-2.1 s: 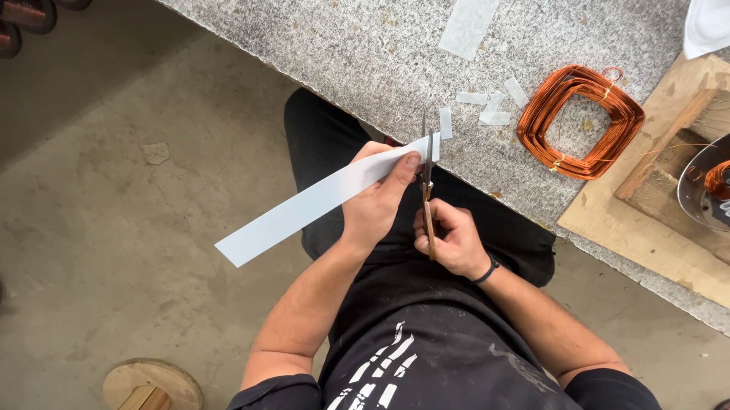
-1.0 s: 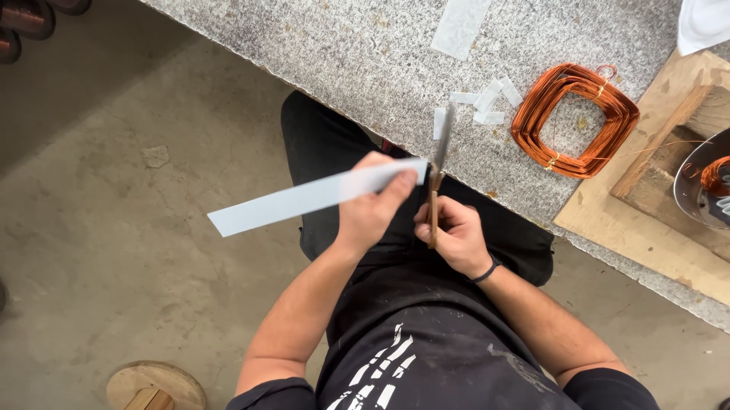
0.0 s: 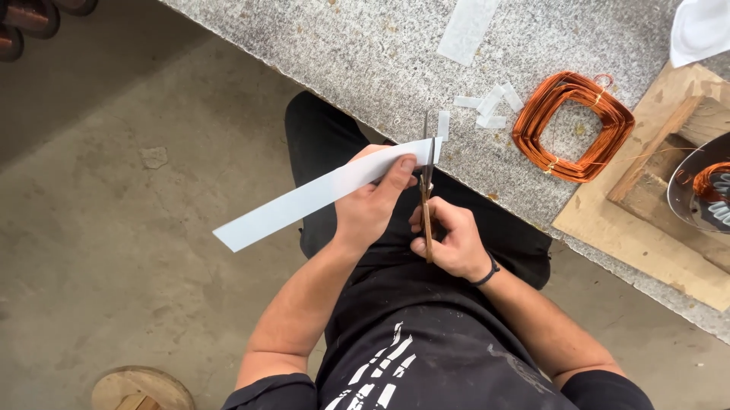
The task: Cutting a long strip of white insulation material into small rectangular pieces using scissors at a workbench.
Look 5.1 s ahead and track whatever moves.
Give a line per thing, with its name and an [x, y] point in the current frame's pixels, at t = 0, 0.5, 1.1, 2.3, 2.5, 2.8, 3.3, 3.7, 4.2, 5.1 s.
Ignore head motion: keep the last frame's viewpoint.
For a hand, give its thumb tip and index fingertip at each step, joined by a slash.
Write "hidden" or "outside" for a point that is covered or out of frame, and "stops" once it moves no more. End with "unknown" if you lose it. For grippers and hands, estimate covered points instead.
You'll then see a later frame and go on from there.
white insulation strip: [328, 189] [332, 193] [332, 179] [326, 198] [333, 189] [333, 189] [341, 188] [339, 188] [331, 165] [337, 174]
left hand: [411, 157]/[410, 161] [408, 156]/[407, 160] [413, 151]/[412, 154] [400, 179]/[400, 175] [407, 165]/[406, 161] [407, 162]/[405, 159] [412, 160]/[408, 158] [410, 160]/[406, 162] [396, 150]/[407, 165] [400, 154]/[399, 153]
right hand: [408, 247]/[412, 222] [408, 245]/[412, 224] [407, 231]/[416, 224] [421, 246]/[419, 221] [408, 256]/[410, 226] [404, 245]/[410, 220] [407, 242]/[412, 221] [407, 237]/[415, 228] [408, 223]/[413, 223] [402, 243]/[406, 222]

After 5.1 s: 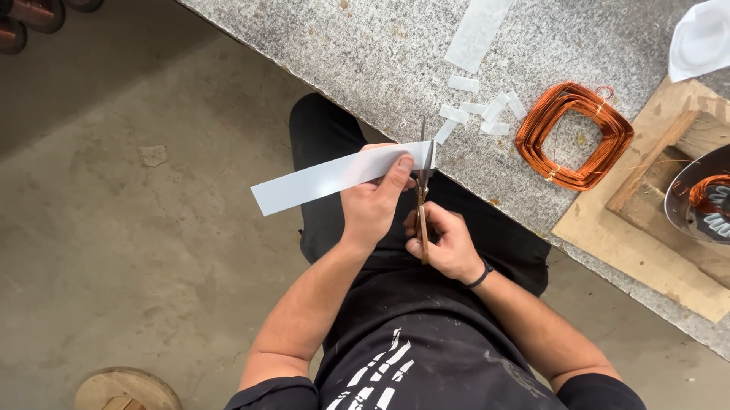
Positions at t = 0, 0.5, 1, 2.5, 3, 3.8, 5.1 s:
white insulation strip: [343, 173] [344, 175] [344, 170] [352, 204] [332, 159] [349, 161] [348, 164]
scissors with bronze handles: [422, 190] [420, 190] [421, 185] [449, 165] [416, 204] [421, 185] [420, 184]
left hand: [407, 156]/[405, 154] [409, 157]/[405, 155] [408, 152]/[405, 152] [411, 202]/[410, 196] [396, 153]/[382, 148] [417, 153]/[404, 154] [412, 152]/[398, 155]
right hand: [404, 244]/[408, 224] [403, 241]/[407, 224] [405, 234]/[412, 228] [423, 217]/[426, 219] [410, 254]/[411, 240] [403, 238]/[407, 223] [403, 234]/[411, 226]

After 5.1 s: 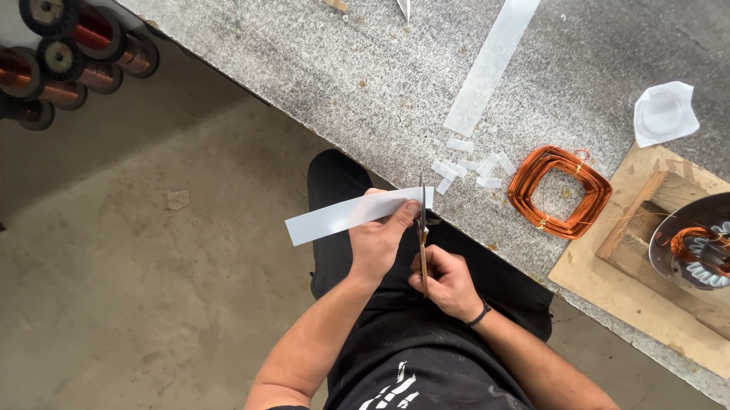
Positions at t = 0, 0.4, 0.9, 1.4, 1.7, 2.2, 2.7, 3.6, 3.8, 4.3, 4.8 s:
white insulation strip: [359, 211] [364, 201] [354, 199] [368, 206] [367, 206] [367, 208] [366, 210] [364, 207] [374, 237] [365, 239] [364, 215]
scissors with bronze handles: [423, 231] [425, 224] [424, 225] [422, 230] [422, 230] [423, 230] [423, 231] [429, 224] [453, 219] [459, 192] [430, 241]
left hand: [415, 202]/[402, 204] [413, 196]/[410, 200] [402, 191]/[394, 187] [418, 200]/[405, 194] [414, 202]/[404, 198] [414, 203]/[404, 201] [414, 204]/[404, 202] [417, 205]/[405, 202] [424, 235]/[414, 228] [418, 242]/[413, 234] [405, 208]/[401, 210]
right hand: [408, 276]/[415, 270] [409, 267]/[415, 266] [409, 268]/[414, 268] [407, 274]/[411, 264] [409, 273]/[412, 265] [409, 274]/[413, 265] [408, 275]/[414, 268] [413, 267]/[416, 266] [419, 258]/[424, 252] [424, 238]/[431, 235] [416, 290]/[414, 272]

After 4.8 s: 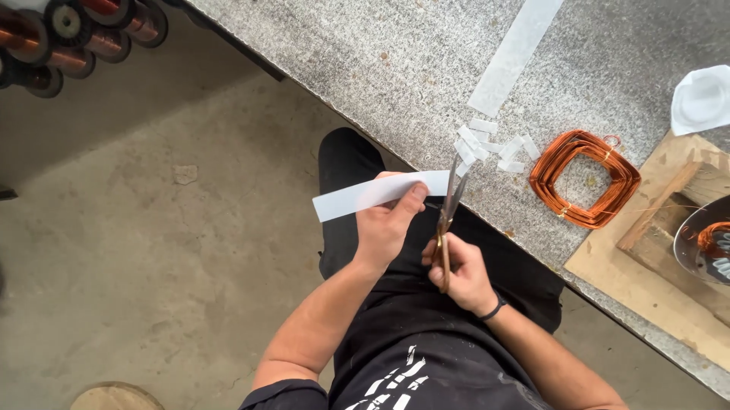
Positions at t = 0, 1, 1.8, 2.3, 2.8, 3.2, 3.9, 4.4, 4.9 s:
white insulation strip: [381, 191] [391, 188] [382, 190] [391, 215] [399, 203] [397, 181] stops
scissors with bronze handles: [445, 222] [441, 211] [439, 209] [483, 184] [482, 186] [445, 219] [442, 208] stops
left hand: [423, 187]/[419, 188] [432, 181]/[425, 184] [428, 186]/[421, 187] [442, 223]/[442, 216] [436, 205]/[435, 204] [438, 176]/[433, 181] stops
right hand: [429, 271]/[426, 253] [421, 258]/[426, 251] [421, 251]/[427, 253] [444, 228]/[447, 227] [452, 230]/[452, 229] [425, 271]/[428, 251] [422, 257]/[427, 243] [421, 258]/[427, 247] [423, 256]/[430, 248]

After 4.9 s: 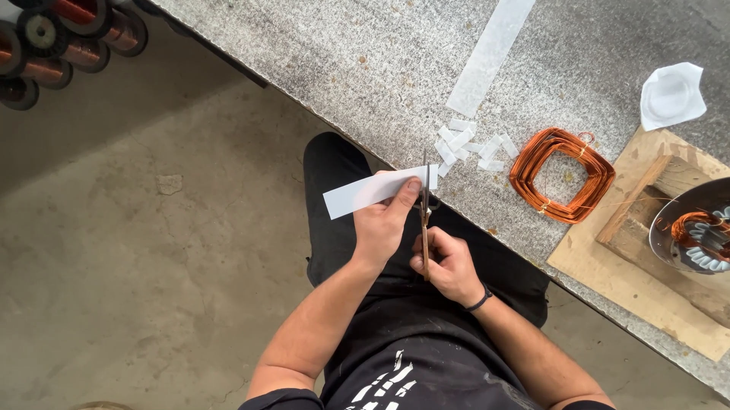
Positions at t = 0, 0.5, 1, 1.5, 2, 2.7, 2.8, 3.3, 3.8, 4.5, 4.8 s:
white insulation strip: [380, 187] [381, 185] [383, 184] [387, 216] [382, 204] [380, 190] [379, 190] [382, 192] [383, 191] [391, 229] [395, 215]
scissors with bronze handles: [425, 212] [424, 211] [427, 210] [449, 202] [454, 193] [427, 214] [425, 215] [424, 213] [425, 210] [453, 198] [462, 190]
left hand: [418, 182]/[416, 186] [417, 181]/[417, 184] [420, 181]/[418, 182] [425, 224]/[420, 209] [412, 205]/[408, 203] [408, 184]/[403, 181] [409, 184]/[404, 180] [414, 188]/[407, 185] [415, 187]/[407, 187] [425, 233]/[421, 226] [419, 222]/[415, 211]
right hand: [410, 257]/[417, 250] [410, 255]/[415, 249] [409, 252]/[415, 250] [418, 243]/[423, 239] [424, 237]/[426, 230] [410, 265]/[412, 240] [408, 266]/[410, 238] [407, 266]/[413, 245] [409, 258]/[416, 250] [422, 235]/[427, 232] [429, 231]/[430, 229]

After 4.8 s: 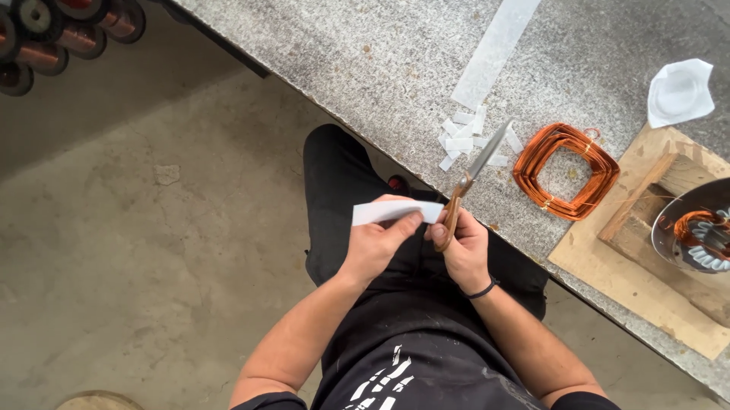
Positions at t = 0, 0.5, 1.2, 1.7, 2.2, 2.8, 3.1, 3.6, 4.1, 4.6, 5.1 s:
white insulation strip: [397, 210] [392, 186] [392, 182] [391, 179] [400, 210] [407, 205] [402, 189] [402, 188] [401, 184] [412, 214] [411, 218]
scissors with bronze handles: [464, 184] [428, 209] [426, 207] [424, 205] [446, 200] [468, 194] [430, 221] [427, 213] [429, 209] [458, 197] [475, 200]
left hand: [420, 216]/[417, 206] [419, 187]/[411, 183] [419, 182]/[411, 180] [417, 179]/[409, 181] [430, 214]/[421, 200] [425, 211]/[420, 200] [422, 194]/[413, 185] [423, 192]/[414, 187] [425, 190]/[416, 184] [437, 219]/[430, 208] [432, 233]/[430, 224]
right hand: [431, 226]/[431, 224] [407, 257]/[414, 239] [406, 255]/[412, 240] [407, 248]/[414, 242] [417, 240]/[420, 231] [434, 235]/[434, 225] [413, 273]/[413, 242] [409, 264]/[414, 240] [411, 254]/[418, 244] [428, 237]/[431, 230] [432, 240]/[439, 232]

